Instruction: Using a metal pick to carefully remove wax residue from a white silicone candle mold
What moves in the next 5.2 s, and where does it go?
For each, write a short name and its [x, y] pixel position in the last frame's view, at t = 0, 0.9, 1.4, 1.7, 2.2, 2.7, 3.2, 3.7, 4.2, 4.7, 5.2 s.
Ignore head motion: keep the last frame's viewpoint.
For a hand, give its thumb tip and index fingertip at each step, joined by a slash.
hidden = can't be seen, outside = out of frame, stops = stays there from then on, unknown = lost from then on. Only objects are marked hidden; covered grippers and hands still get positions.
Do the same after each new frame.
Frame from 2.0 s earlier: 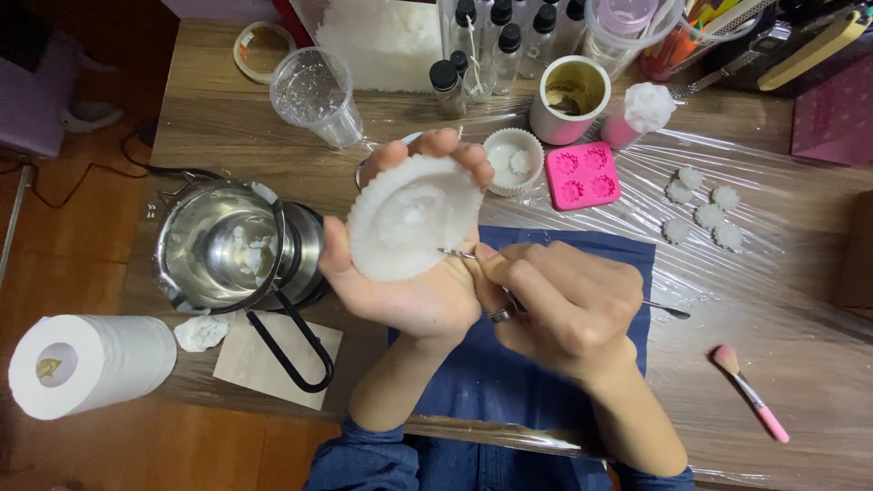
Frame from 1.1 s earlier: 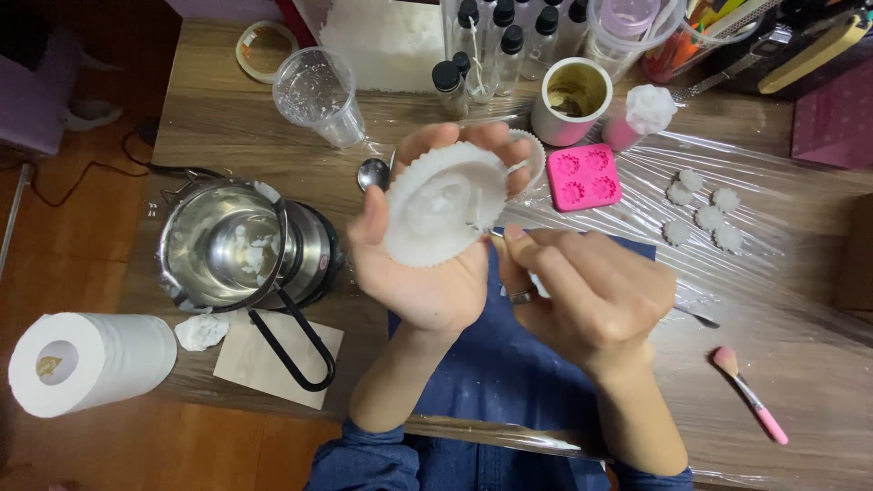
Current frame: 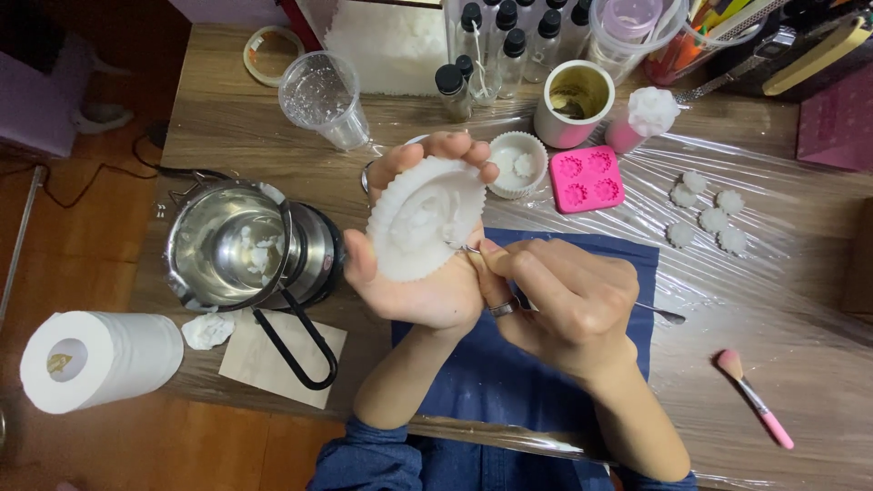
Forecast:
white fluted silicone mold: [426, 218] [449, 198] [423, 212] [422, 212] [427, 213] [430, 213] [432, 210] [438, 202] [490, 191] [537, 217] [534, 218]
double-ended metal pick: [566, 282] [607, 269] [574, 282] [575, 283] [580, 283] [580, 282] [578, 280] [572, 277] [603, 287] [608, 274] [620, 277]
left hand: [351, 233]/[417, 161] [377, 185]/[455, 129] [349, 213]/[413, 149] [345, 213]/[411, 150] [352, 213]/[416, 151] [353, 214]/[421, 152] [357, 208]/[423, 147] [359, 198]/[427, 135] [421, 153]/[507, 112] [500, 171]/[571, 142] [492, 169]/[563, 151]
right hand: [498, 250]/[503, 280] [520, 228]/[532, 254] [511, 234]/[508, 257] [504, 237]/[509, 271] [506, 241]/[508, 273] [509, 245]/[510, 278] [514, 250]/[498, 261] [516, 259]/[504, 279] [544, 238]/[530, 237] [590, 220]/[546, 239] [527, 253]/[519, 254]

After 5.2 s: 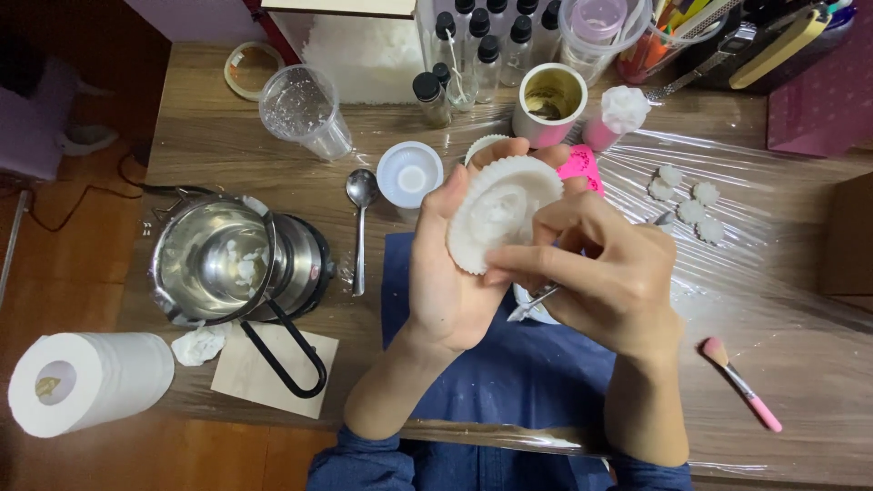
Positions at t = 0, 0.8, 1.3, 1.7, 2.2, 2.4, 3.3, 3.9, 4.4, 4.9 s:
white fluted silicone mold: [503, 214] [485, 218] [497, 222] [459, 176] [423, 122] [429, 119] [430, 179] [443, 211] [433, 219] [414, 219]
double-ended metal pick: [589, 267] [604, 256] [618, 244] [573, 296] [250, 244] [263, 229] [568, 229] [584, 234] [589, 243] [553, 250]
left hand: [459, 168]/[527, 149] [426, 183]/[494, 151] [447, 194]/[503, 157] [399, 149]/[462, 110] [372, 108]/[415, 65] [377, 119]/[409, 57] [358, 152]/[441, 101] [377, 188]/[452, 143] [373, 208]/[444, 155] [347, 212]/[419, 157]
right hand: [500, 250]/[492, 250] [533, 245]/[540, 194] [567, 193]/[551, 194] [524, 255]/[479, 254] [197, 257]/[211, 294] [204, 230]/[220, 259] [541, 210]/[526, 196] [554, 211]/[542, 198] [559, 215]/[542, 204] [523, 231]/[509, 218]

